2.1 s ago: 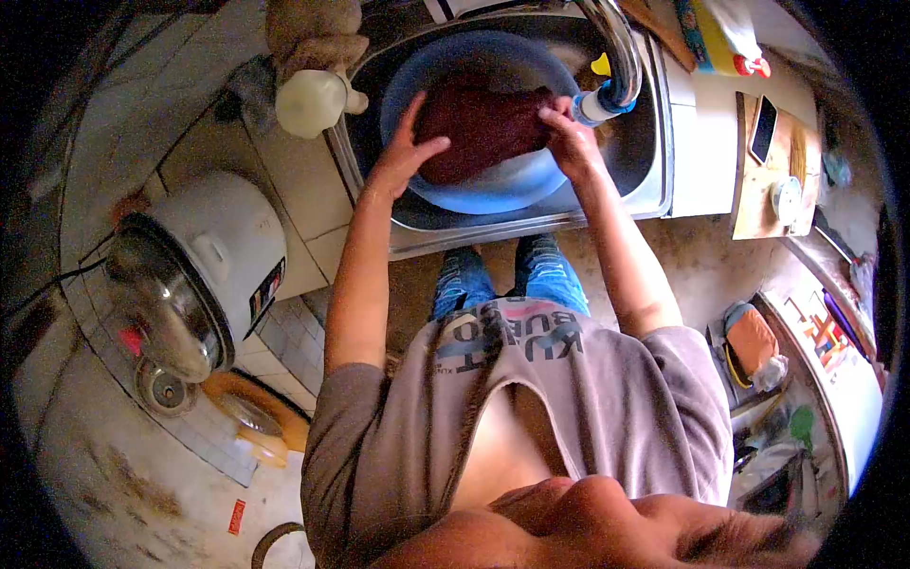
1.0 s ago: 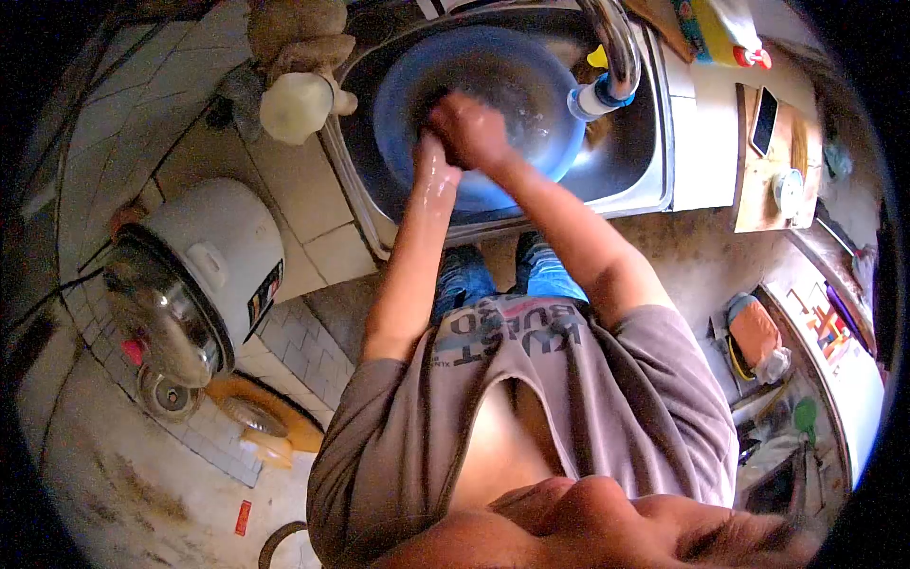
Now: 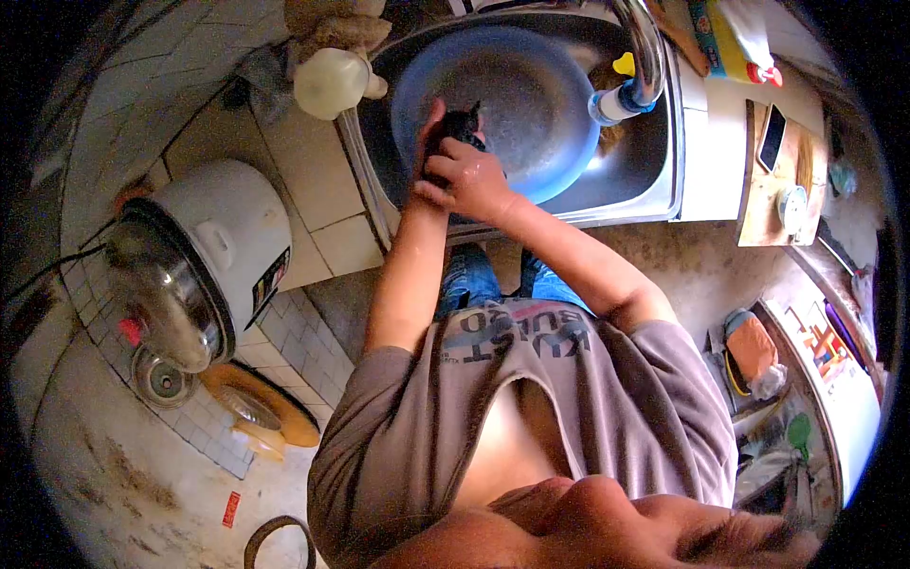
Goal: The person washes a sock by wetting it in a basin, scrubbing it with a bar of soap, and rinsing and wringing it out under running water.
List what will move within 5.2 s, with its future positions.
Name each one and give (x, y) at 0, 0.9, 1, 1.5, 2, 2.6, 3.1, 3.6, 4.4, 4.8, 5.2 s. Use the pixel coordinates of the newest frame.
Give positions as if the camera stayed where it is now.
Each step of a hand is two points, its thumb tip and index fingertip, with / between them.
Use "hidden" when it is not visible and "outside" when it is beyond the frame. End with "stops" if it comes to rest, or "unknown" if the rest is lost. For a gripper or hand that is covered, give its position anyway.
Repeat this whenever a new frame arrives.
dark maroon and black sock: (454, 139) (494, 106) (491, 106) (501, 125) (498, 119) (496, 119) (463, 125) (490, 118) (450, 129) (483, 130) (497, 113)
left hand: (425, 111)/(462, 111) (453, 130)/(430, 121) (462, 121)/(439, 119) (460, 126)/(462, 116) (485, 133)/(474, 95) (495, 143)/(485, 102) (425, 113)/(461, 104) (458, 109)/(460, 100) (431, 102)/(464, 107) (445, 107)/(467, 105) (500, 126)/(492, 87)
right hand: (424, 186)/(437, 171) (543, 107)/(546, 84) (533, 95)/(545, 72) (547, 100)/(535, 95) (523, 104)/(528, 78) (500, 105)/(497, 77) (434, 166)/(440, 156) (507, 93)/(516, 95) (419, 181)/(435, 167) (497, 97)/(506, 94) (498, 115)/(495, 86)

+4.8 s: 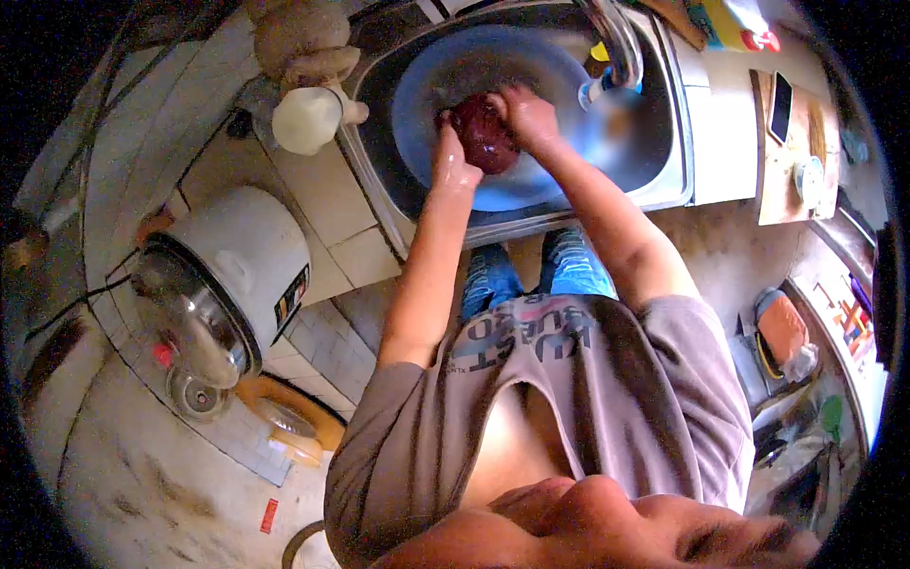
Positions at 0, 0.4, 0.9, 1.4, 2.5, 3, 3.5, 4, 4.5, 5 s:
dark maroon and black sock: (483, 132) (496, 112) (486, 103) (454, 125) (499, 138) (455, 126) (488, 109) (488, 106) (453, 132) (480, 113)
left hand: (443, 113)/(465, 109) (501, 125)/(488, 87) (457, 110)/(432, 95) (424, 96)/(452, 95) (482, 136)/(468, 126) (418, 144)/(389, 115) (464, 160)/(456, 143) (499, 155)/(508, 145) (437, 122)/(466, 115) (474, 152)/(463, 131)
right hand: (492, 97)/(502, 93) (498, 114)/(490, 86) (498, 101)/(508, 72) (429, 166)/(438, 157) (506, 109)/(496, 93) (489, 123)/(497, 84) (547, 114)/(546, 100) (501, 129)/(510, 113) (425, 181)/(435, 164) (525, 109)/(515, 89)

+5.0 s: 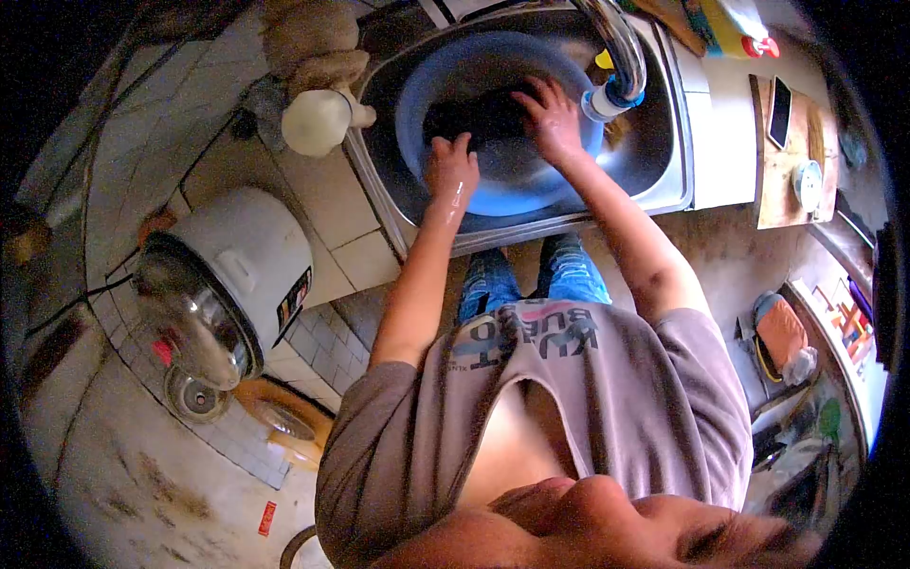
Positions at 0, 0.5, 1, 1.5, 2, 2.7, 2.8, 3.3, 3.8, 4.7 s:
dark maroon and black sock: (483, 118) (497, 121) (460, 131) (444, 136) (486, 103) (443, 123) (444, 136) (477, 128) (495, 115) (481, 146)
left hand: (477, 156)/(467, 135) (507, 141)/(483, 99) (433, 118)/(459, 111) (421, 126)/(447, 122) (483, 147)/(472, 112) (417, 115)/(444, 108) (420, 111)/(451, 115) (425, 115)/(440, 105) (480, 172)/(480, 162) (497, 180)/(505, 173)
right hand: (528, 114)/(519, 94) (494, 118)/(484, 89) (456, 148)/(460, 120) (436, 156)/(450, 149) (514, 119)/(505, 90) (451, 156)/(448, 133) (441, 186)/(439, 164) (506, 97)/(521, 82) (526, 148)/(520, 136) (489, 157)/(488, 131)

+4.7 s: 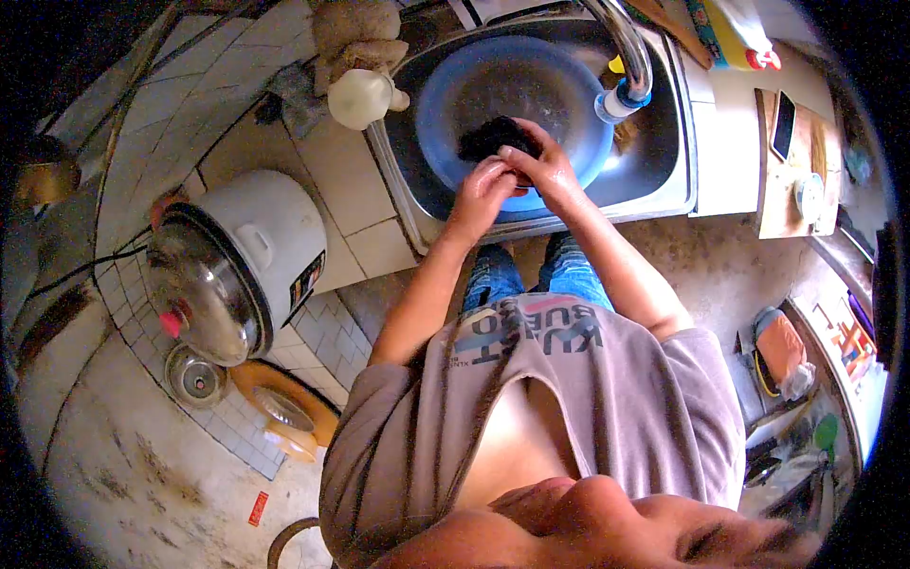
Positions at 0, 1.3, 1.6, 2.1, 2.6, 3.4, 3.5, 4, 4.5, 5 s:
dark maroon and black sock: (499, 141) (516, 117) (501, 129) (523, 141) (521, 153) (497, 145) (506, 146) (506, 150) (488, 146) (575, 221)
left hand: (513, 173)/(520, 168) (516, 141)/(510, 105) (503, 123)/(514, 129) (485, 140)/(506, 135) (523, 173)/(518, 154) (470, 149)/(518, 149) (475, 158)/(519, 155) (515, 163)/(529, 169) (518, 142)/(511, 152) (512, 240)/(608, 261)
right hand: (506, 151)/(505, 128) (524, 115)/(514, 90) (516, 140)/(524, 112) (549, 127)/(553, 102) (532, 105)/(528, 102) (557, 99)/(505, 90) (556, 101)/(503, 76) (475, 99)/(466, 94) (470, 117)/(471, 103) (665, 106)/(550, 45)

